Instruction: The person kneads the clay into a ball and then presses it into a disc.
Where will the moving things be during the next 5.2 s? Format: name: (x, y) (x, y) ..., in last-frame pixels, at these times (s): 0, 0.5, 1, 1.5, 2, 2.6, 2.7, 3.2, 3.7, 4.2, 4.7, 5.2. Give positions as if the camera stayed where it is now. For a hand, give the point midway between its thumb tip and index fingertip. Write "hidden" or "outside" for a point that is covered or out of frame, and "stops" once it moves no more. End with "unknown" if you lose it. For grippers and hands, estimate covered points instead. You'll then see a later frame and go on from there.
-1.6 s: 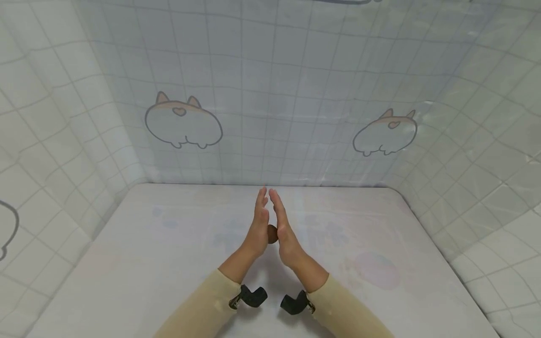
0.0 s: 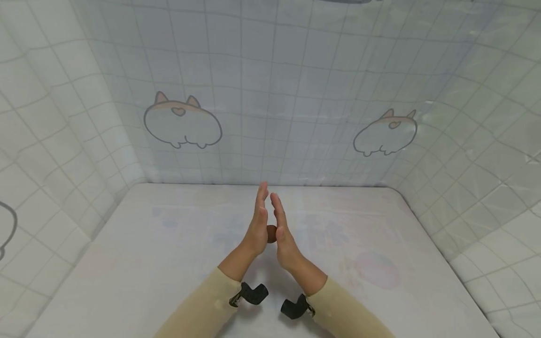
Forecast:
left hand: (256, 195) (268, 204) (265, 207) (258, 203) (266, 209) (251, 202) (249, 200) (258, 202) (267, 210) (257, 202) (258, 200) (270, 209)
right hand: (271, 212) (285, 202) (285, 201) (285, 209) (287, 199) (271, 208) (270, 210) (275, 210) (281, 197) (274, 209) (278, 213) (283, 200)

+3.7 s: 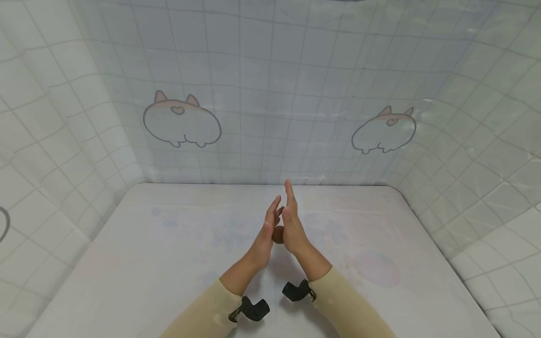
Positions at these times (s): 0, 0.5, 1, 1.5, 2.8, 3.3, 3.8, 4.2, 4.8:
left hand: (266, 208) (256, 200) (257, 198) (268, 207) (264, 202) (267, 203) (253, 197) (254, 196) (269, 207)
right hand: (279, 195) (273, 206) (276, 211) (281, 198) (271, 206) (276, 194) (269, 204) (268, 214) (278, 198)

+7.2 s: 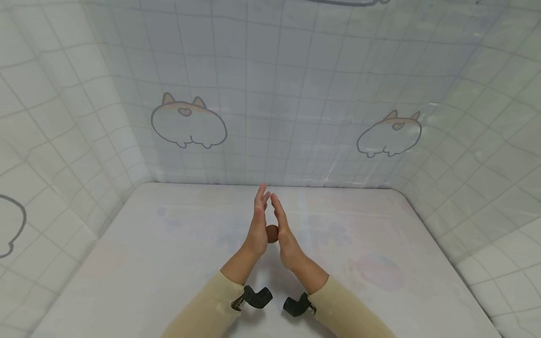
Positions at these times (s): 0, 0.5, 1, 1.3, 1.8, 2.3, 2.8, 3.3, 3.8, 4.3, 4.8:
brown clay ball: (272, 234) (279, 235) (279, 236) (274, 236) (279, 239) (281, 238) (276, 235) (279, 235) (284, 237) (279, 234) (276, 237)
left hand: (254, 195) (265, 203) (259, 205) (254, 199) (267, 208) (266, 210) (257, 198) (265, 200) (272, 210) (255, 202) (255, 201)
right hand: (271, 214) (280, 207) (279, 205) (274, 213) (281, 207) (281, 199) (275, 211) (284, 210) (285, 198) (277, 203) (276, 209)

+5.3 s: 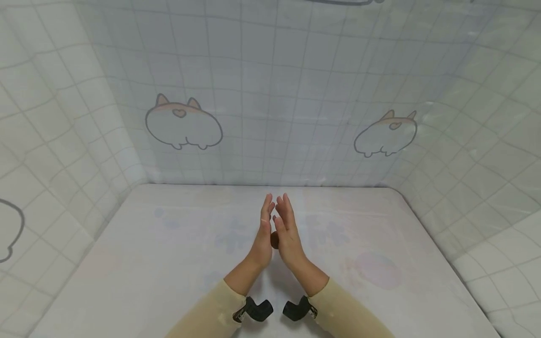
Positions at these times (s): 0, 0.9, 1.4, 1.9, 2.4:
brown clay ball: (275, 240) hidden hidden hidden (393, 259)
left hand: (258, 207) (244, 211) (230, 221) (228, 234) (231, 235)
right hand: (274, 206) (297, 197) (304, 211) (304, 226) (298, 228)

